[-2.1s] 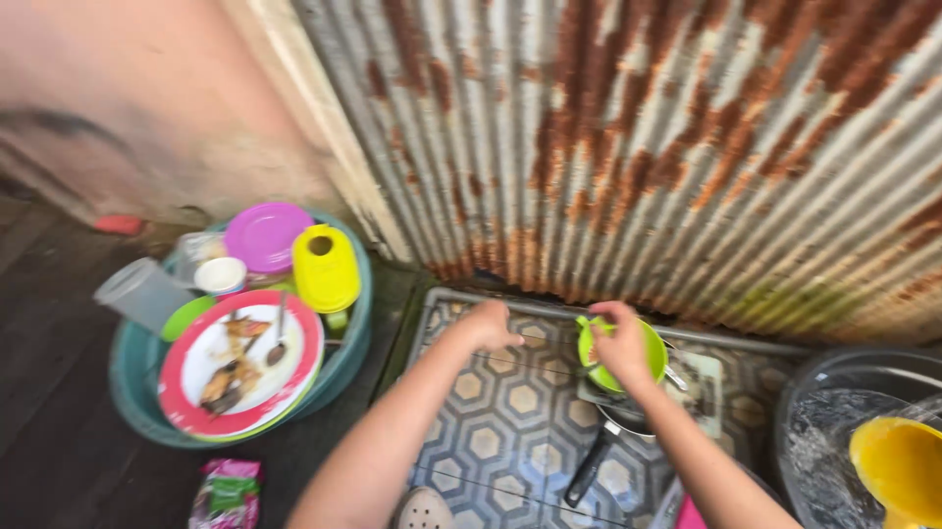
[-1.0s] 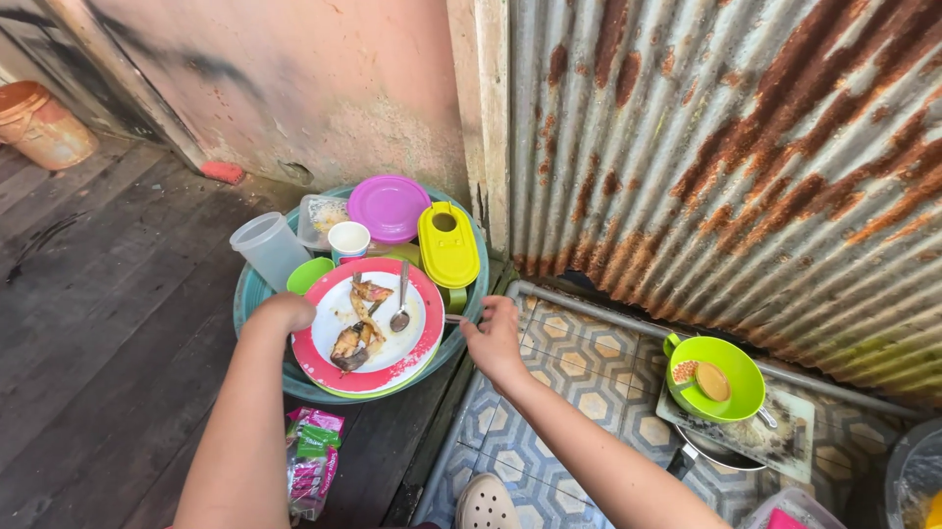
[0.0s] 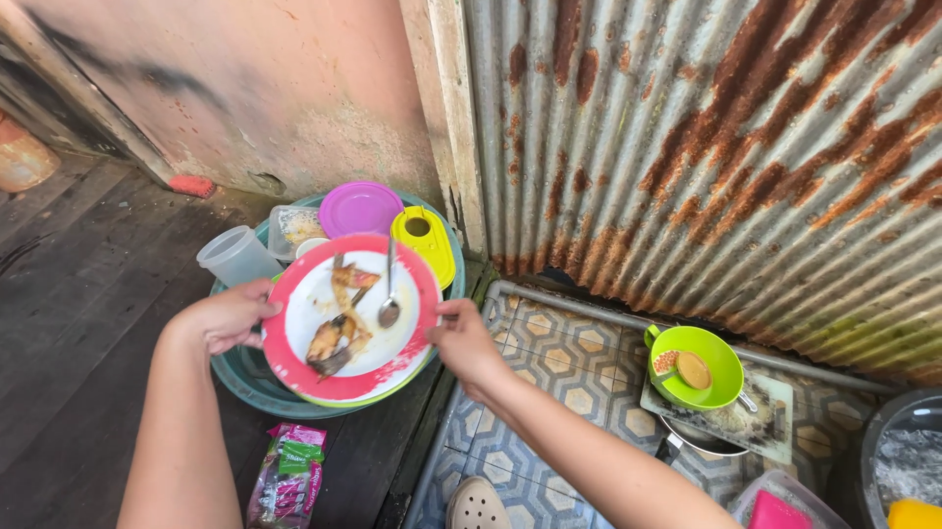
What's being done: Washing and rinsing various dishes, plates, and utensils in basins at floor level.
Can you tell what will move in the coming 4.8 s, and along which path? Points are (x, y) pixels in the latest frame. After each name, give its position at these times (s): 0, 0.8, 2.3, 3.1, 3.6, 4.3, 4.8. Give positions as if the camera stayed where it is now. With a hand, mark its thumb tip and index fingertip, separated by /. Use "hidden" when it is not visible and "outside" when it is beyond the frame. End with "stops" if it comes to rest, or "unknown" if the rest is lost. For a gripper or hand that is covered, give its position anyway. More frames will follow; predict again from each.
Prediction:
red-rimmed white plate: (350, 316) (543, 363) (548, 301) (558, 376) (569, 366) (579, 341) (547, 324)
lime green plate with fish bones: (361, 401) (554, 412) (590, 358) (647, 379) stops
metal spoon: (390, 292) (569, 364) (577, 299) (587, 389) (591, 382) (609, 393) (602, 394)
leftover fried fish pieces: (340, 320) (545, 351) (560, 290) (572, 368) (590, 351) (659, 367) (686, 348)
left hand: (281, 307)/(293, 297) (501, 326)/(505, 321) (499, 276)/(502, 278) (518, 331)/(520, 333) (526, 327)/(528, 327) (551, 307)/(551, 306) (497, 327)/(496, 324)
right hand: (426, 334)/(436, 308) (580, 416)/(588, 398) (596, 421)/(602, 419) (609, 406)/(605, 389) (609, 405)/(613, 392) (622, 417)/(614, 402) (623, 423)/(622, 414)

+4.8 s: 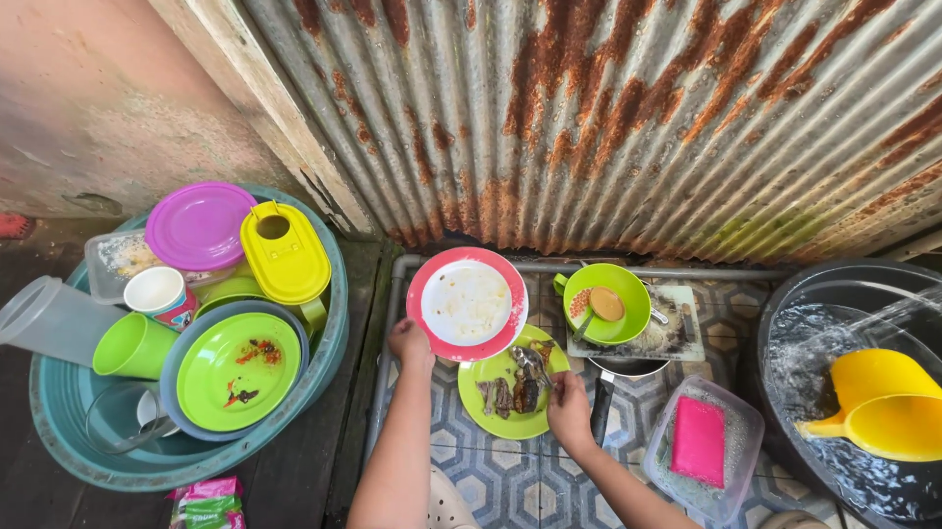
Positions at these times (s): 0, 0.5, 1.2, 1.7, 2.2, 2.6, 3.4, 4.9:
red-rimmed white plate: (467, 304) (455, 305) (455, 319) (460, 333) (473, 324) (480, 326) stops
green bowl with handle: (606, 304) (606, 304) (606, 304) (606, 304) (606, 304) (606, 304) (606, 304) (449, 324)
stained cutting board: (658, 326) (658, 326) (658, 326) (658, 326) (658, 326) (658, 326) (658, 326) (619, 316)
metal spoon: (533, 364) (620, 310) (608, 313) (608, 313) (608, 313) (608, 313) (608, 313) hidden
long metal spoon: hidden (543, 380) (543, 380) (563, 398) (575, 396) (576, 404) (618, 339) (457, 332)
silver knife: (658, 316) (658, 316) (658, 316) (658, 316) (658, 316) (658, 316) (658, 316) (600, 290)
left hand: (417, 319)/(416, 317) (415, 330)/(414, 328) (411, 342)/(413, 338) (426, 357)/(424, 355) (448, 348)/(430, 346) (484, 319)/(481, 313) (536, 349)/(531, 336) (429, 339)/(407, 339)
right hand: (557, 390)/(555, 380) (628, 332)/(633, 320) (543, 441)/(543, 425) (597, 438)/(601, 416) (597, 432)/(593, 429) (605, 434)/(599, 428) (654, 375)/(659, 375) (626, 347)/(620, 347)

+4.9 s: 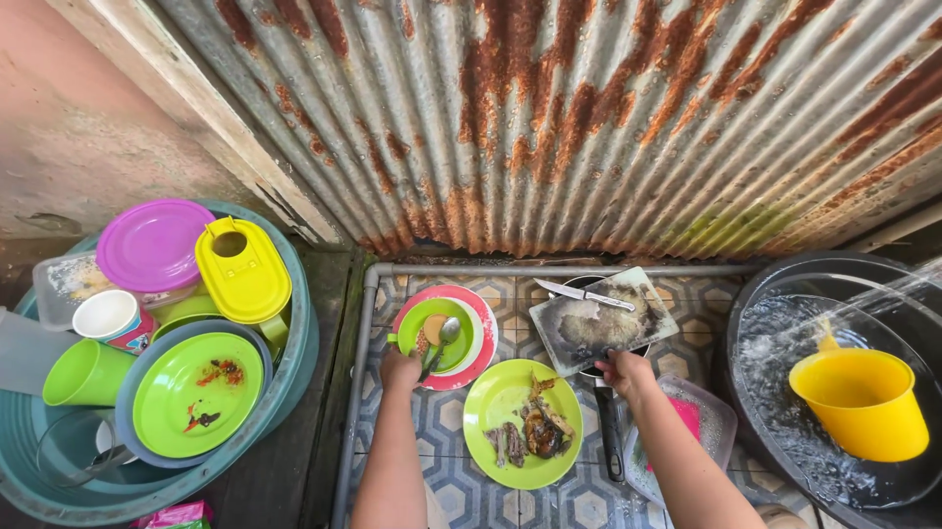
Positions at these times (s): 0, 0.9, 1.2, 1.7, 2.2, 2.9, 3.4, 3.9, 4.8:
stained cutting board: (603, 320) (590, 353) (665, 312) (711, 319) (595, 340) (438, 347) (427, 364) (430, 353) (430, 353)
yellow water dipper: (860, 401) (860, 401) (860, 401) (860, 401) (860, 401) (860, 401) (799, 386) (839, 359) (741, 282)
silver knife: (584, 295) (532, 339) (557, 290) (580, 314) (580, 314) (580, 314) (580, 314) (580, 314) (591, 337)
left hand: (415, 350)/(393, 350) (574, 328)/(582, 318) (546, 274)/(533, 271) (550, 323)/(541, 324) (414, 303)/(406, 304) (425, 348)/(400, 334) (452, 322)/(435, 296) (560, 335)/(554, 316) (571, 326)/(580, 313)
right hand: (612, 351)/(607, 351) (607, 375)/(616, 376) (678, 342)/(686, 344) (724, 340)/(733, 346) (632, 354)/(641, 353) (491, 354)/(491, 342) (838, 417)/(896, 422) (864, 393)/(888, 388) (709, 335)/(721, 343)

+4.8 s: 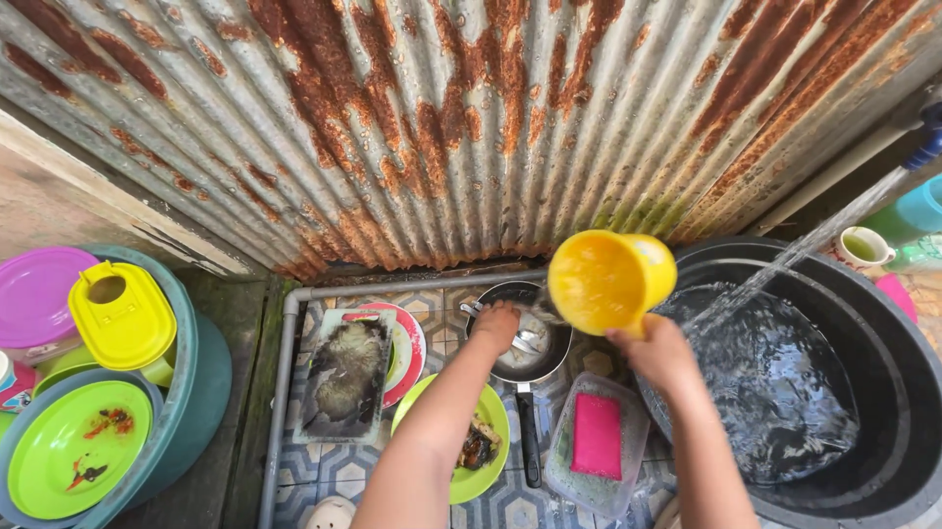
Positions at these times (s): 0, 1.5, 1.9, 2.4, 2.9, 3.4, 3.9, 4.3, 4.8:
small frying pan with black handle: (523, 332) (523, 332) (523, 332) (503, 338) (513, 340) (529, 327) (534, 353) (531, 339) (391, 367)
yellow water dipper: (609, 281) (535, 309) (567, 301) (560, 320) (697, 279) (721, 300) (582, 324) (732, 314) (724, 342)
silver knife: (518, 341) hidden (396, 392) stops
left hand: (504, 331)/(513, 317) (406, 390)/(407, 382) (446, 392)/(444, 386) (534, 389)/(528, 391) (517, 386)/(520, 379) (536, 357)/(529, 356) (536, 387)/(528, 375) (501, 363)/(507, 373) (456, 390)/(456, 397)
right hand: (611, 331)/(627, 337) (556, 346)/(562, 356) (581, 345)/(583, 352) (572, 368)/(584, 357) (655, 335)/(657, 333) (673, 345)/(673, 345) (579, 374)/(583, 355) (678, 361)/(690, 358) (693, 361)/(732, 369)

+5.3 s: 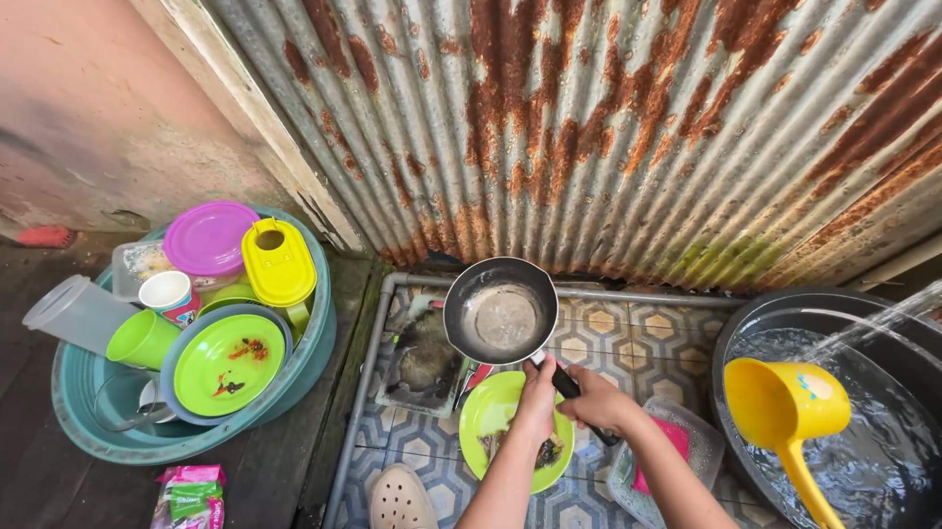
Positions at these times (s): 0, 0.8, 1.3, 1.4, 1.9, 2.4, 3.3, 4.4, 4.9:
red-rimmed white plate: (471, 376) (482, 328) (488, 331) (487, 330) (480, 324) (470, 330) (466, 335) (438, 331) (435, 330)
green bowl with handle: hidden hidden hidden hidden (397, 329) (376, 324) (386, 326) (429, 327) (426, 325)
stained cutting board: (424, 359) (434, 343) (440, 347) (441, 348) (431, 353) (411, 348) (425, 345) (562, 318) (627, 332)
small frying pan with black handle: (500, 310) (552, 330) (555, 329) (556, 332) (563, 333) (518, 336) (497, 341) hidden (500, 311)
silver knife: (464, 385) (481, 346) (489, 349) (487, 348) (480, 344) (467, 350) hidden (469, 350) (471, 340)
left hand: (547, 355)/(543, 349) (444, 380)/(420, 367) (426, 374)/(434, 369) (421, 372)/(437, 361) (406, 373)/(424, 360) (375, 376)/(398, 360) (391, 375)/(405, 362) (429, 377)/(430, 380) (435, 383)/(434, 390)
right hand: (562, 408)/(559, 378) (638, 400)/(631, 390) (639, 397)/(634, 384) (642, 398)/(634, 388) (648, 395)/(637, 380) (595, 388)/(582, 370) (513, 354)/(505, 337) (562, 365)/(579, 366) (606, 358)/(624, 363)

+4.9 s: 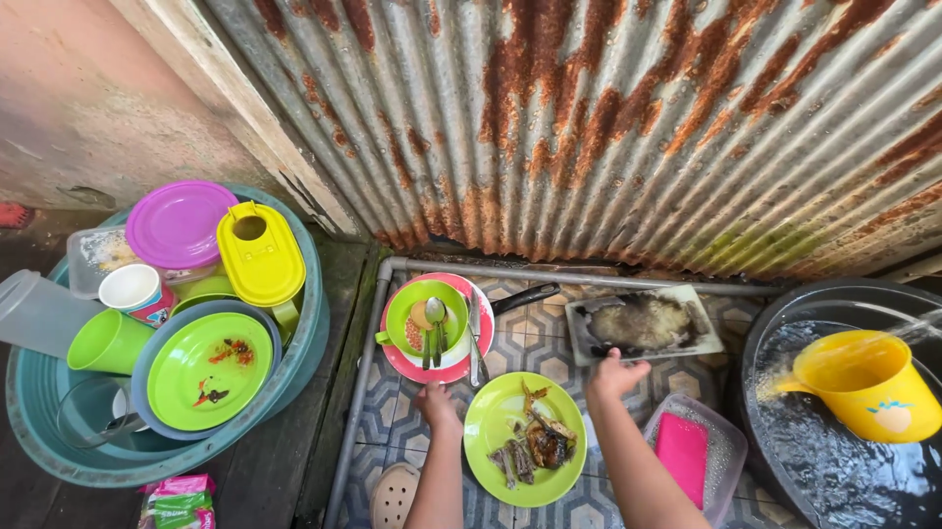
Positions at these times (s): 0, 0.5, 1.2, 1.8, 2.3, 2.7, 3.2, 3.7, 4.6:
small green plate stacked with blue-gray plate: (208, 370) (208, 370) (208, 370) (228, 362) (220, 366) (197, 368) (230, 321) (571, 309) (600, 314)
left hand: (435, 378)/(434, 385) (502, 389)/(493, 388) (154, 369)/(154, 364) (173, 361)/(173, 356) (179, 368)/(162, 354) (155, 352)/(147, 351) (157, 273)/(178, 293) (521, 296)/(521, 293) (557, 318)/(557, 312)
right hand: (614, 347)/(633, 352) (599, 360)/(593, 362) (291, 333)/(289, 323) (293, 337)/(302, 334) (285, 330)/(293, 338) (272, 321)/(284, 331) (335, 263)/(343, 278) (631, 284)/(626, 294) (634, 318)/(643, 310)

